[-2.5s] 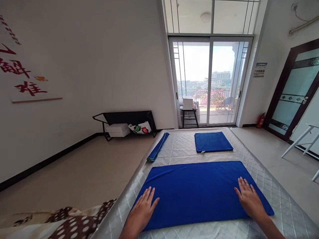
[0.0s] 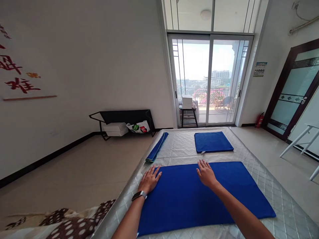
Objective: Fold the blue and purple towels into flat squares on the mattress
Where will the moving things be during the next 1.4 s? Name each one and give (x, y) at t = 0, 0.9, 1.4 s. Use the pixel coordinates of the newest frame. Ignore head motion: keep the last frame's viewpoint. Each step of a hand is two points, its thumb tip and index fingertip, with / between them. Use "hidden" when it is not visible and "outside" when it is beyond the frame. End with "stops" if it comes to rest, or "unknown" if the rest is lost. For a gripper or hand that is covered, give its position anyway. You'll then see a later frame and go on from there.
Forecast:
right hand: (197, 168)/(197, 161) (239, 166)/(239, 160) (189, 174)/(190, 166)

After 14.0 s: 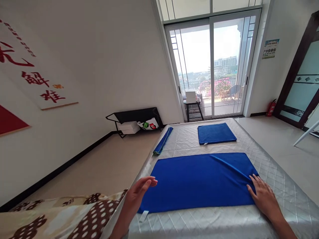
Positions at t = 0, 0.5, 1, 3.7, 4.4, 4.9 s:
blue towel with white tag: (200, 181) (200, 181) (200, 181) (200, 179) (199, 180) (207, 178)
left hand: (150, 181)/(155, 180) (192, 165)/(192, 159) (165, 166)/(164, 159) (279, 192)/(273, 190) (276, 205)/(269, 197) (278, 204)/(281, 204)
right hand: (247, 185)/(248, 176) (213, 162)/(212, 157) (240, 159)/(240, 153) (242, 151)/(241, 150) (243, 150)/(242, 151) (247, 146)/(245, 147)

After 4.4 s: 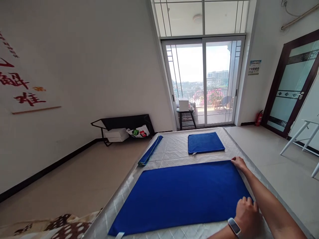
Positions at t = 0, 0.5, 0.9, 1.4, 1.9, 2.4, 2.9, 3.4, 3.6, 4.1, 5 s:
blue towel with white tag: (185, 194) (193, 191) (181, 193) (159, 194) (162, 193) (161, 198) (159, 194) (158, 207) (156, 205) (154, 209) (170, 192)
left hand: (261, 218)/(255, 209) (263, 217)/(266, 216) (222, 191)/(226, 191) (126, 214)/(128, 212) unknown
right hand: (231, 160)/(230, 160) (234, 156)/(232, 156) (218, 145)/(216, 148) (152, 163)/(149, 164) (152, 168)/(149, 169) (167, 161)/(164, 163) (196, 148)/(199, 144) (208, 155)/(207, 152) (208, 156)/(206, 151) (208, 164)/(206, 162) (212, 153)/(210, 151)

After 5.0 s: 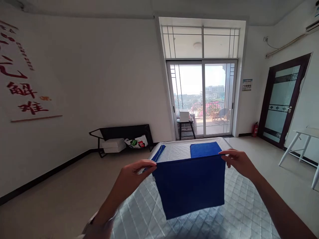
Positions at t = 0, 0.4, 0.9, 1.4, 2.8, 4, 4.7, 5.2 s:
blue towel with white tag: (191, 185) (192, 180) (216, 177) (193, 195) (192, 204) stops
left hand: (158, 165)/(156, 164) (162, 164)/(160, 161) (187, 185)/(193, 187) (167, 221)/(169, 223) (168, 216)/(171, 215) (192, 186)/(191, 178) (175, 183)/(171, 177) (198, 181)/(196, 173)
right hand: (220, 155)/(217, 154) (221, 152)/(219, 150) (228, 144)/(222, 137) unknown

